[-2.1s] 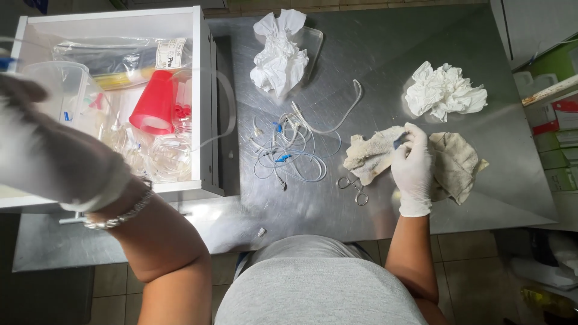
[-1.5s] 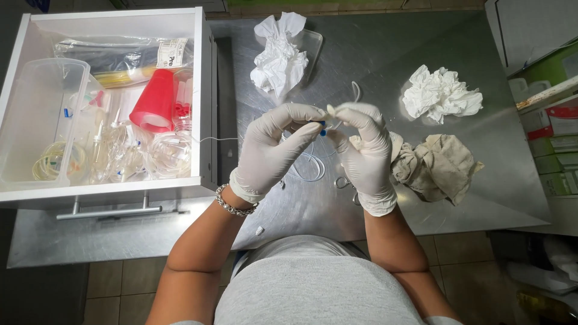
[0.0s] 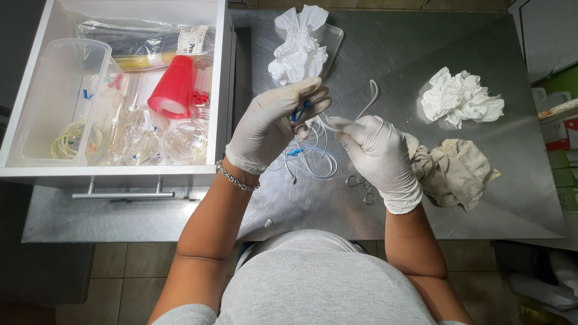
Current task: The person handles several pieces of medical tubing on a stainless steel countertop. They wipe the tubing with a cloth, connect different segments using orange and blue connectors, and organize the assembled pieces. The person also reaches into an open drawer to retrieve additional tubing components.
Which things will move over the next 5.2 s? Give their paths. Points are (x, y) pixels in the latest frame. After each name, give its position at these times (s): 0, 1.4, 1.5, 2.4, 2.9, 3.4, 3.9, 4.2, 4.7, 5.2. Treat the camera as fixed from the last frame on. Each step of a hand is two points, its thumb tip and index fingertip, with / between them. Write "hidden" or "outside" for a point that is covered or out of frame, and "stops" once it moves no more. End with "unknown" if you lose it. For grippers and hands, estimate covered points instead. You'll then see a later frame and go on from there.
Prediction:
thin clear tubing with small blue connectors: (305, 110) (316, 138) (316, 133) (315, 146) (330, 151) (327, 156) (330, 154) (323, 146) (325, 144) (320, 145)
left hand: (298, 96)/(319, 78) (303, 129)/(326, 106) (316, 127)/(327, 97) (303, 131)/(323, 120) (326, 149)/(337, 133) (326, 157)/(332, 163) (334, 151)/(338, 160) (334, 151)/(338, 151) (334, 149)/(340, 147) (340, 151)/(339, 150)
right hand: (338, 128)/(331, 129) (330, 142)/(331, 138) (321, 154)/(317, 148) (330, 147)/(335, 141) (335, 150)/(340, 144) (328, 161)/(328, 126) (331, 146)/(325, 144) (343, 137)/(341, 134) (346, 136)/(344, 135) (332, 144)/(334, 139)

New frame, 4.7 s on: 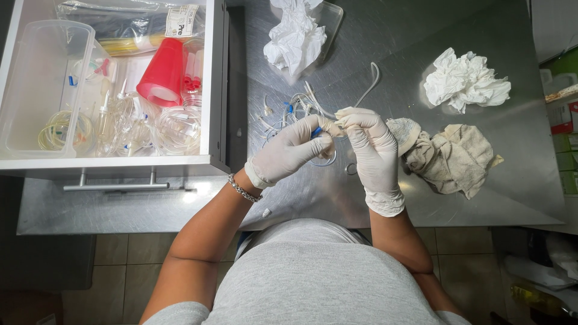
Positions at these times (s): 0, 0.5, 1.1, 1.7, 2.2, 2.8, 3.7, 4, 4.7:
thin clear tubing with small blue connectors: (322, 134) (317, 134) (327, 131) (334, 131) (341, 128) (337, 150) (323, 147) (321, 160) (319, 139)
left hand: (333, 139)/(339, 136) (338, 141)/(338, 139) (324, 140)/(331, 116) (346, 149)/(336, 118) (351, 150)/(342, 118) (340, 145)/(332, 97) (331, 132)/(334, 131) (334, 140)/(336, 137) (318, 117)/(318, 115)
right hand: (344, 124)/(343, 123) (330, 133)/(332, 127) (332, 131)/(337, 128) (344, 126)/(351, 125) (356, 124)/(361, 124) (336, 129)/(341, 122) (340, 137)/(355, 93) (334, 142)/(339, 100) (355, 124)/(348, 104)

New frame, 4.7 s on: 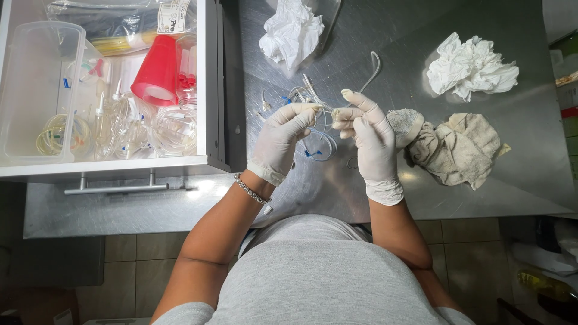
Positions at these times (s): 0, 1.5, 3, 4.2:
thin clear tubing with small blue connectors: (318, 134) (317, 113) (331, 120) (324, 125)
left hand: (316, 110)/(316, 109) (301, 92)/(298, 83) (334, 117)/(333, 104) (321, 115)/(323, 115)
right hand: (354, 117)/(347, 96) (358, 104)/(359, 89) (334, 118)/(339, 106) (329, 121)/(333, 112)

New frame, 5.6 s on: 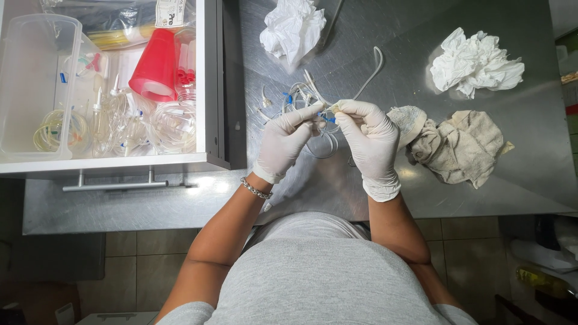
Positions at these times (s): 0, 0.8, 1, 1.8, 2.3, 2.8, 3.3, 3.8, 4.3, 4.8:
thin clear tubing with small blue connectors: (325, 118) (319, 119) (315, 117) (274, 121) (31, 81) (48, 84) (65, 87) stops
clear tubing with blue slide clamp: (320, 146) (320, 146) (320, 146) (320, 146) (320, 146) (320, 146) (302, 135) (317, 138) (373, 163) (378, 167)
left hand: (315, 124)/(321, 105) (324, 122)/(323, 106) (318, 118)/(313, 98) (262, 124)/(258, 112) (28, 75)/(36, 75) (56, 76)/(61, 80) (156, 59)/(150, 41) (282, 151)/(289, 121) (296, 122)/(295, 120) (340, 163)/(345, 101)
right hand: (337, 114)/(341, 105) (332, 116)/(338, 104) (324, 123)/(336, 94) (304, 134)/(304, 103) (313, 125)/(307, 113) (324, 132)/(321, 118) (290, 135)/(300, 118) (359, 118)/(362, 115) (449, 135)/(459, 134) (448, 111)/(446, 111)

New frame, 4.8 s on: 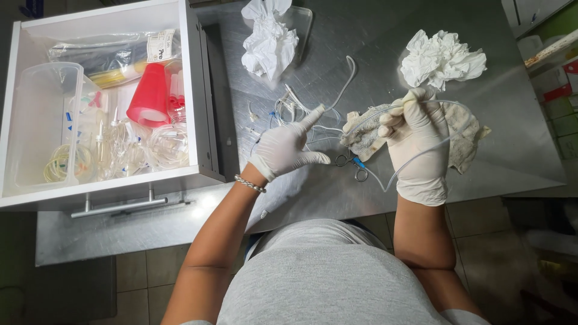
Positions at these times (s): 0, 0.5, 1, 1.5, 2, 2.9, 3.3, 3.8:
clear tubing with blue slide clamp: (363, 164) (428, 110) (416, 108) (344, 73) (316, 107) (309, 119) (295, 104) (293, 110)
small beige cloth with dark patch: (366, 130) (366, 130) (366, 130) (366, 130) (366, 130) (374, 118) (337, 141) (336, 141)
left hand: (324, 163)/(321, 105) (274, 120)/(270, 125) (279, 124)/(271, 94) (334, 126)/(332, 125) (285, 99)/(287, 104) (301, 103)/(300, 95) (324, 111)/(319, 100) (326, 125)/(325, 125)
right hand: (408, 100)/(408, 101) (556, 65)/(549, 53) outside outside (350, 125)/(355, 103) (382, 131)/(386, 108) (323, 128)/(325, 131) (323, 135)/(326, 130)

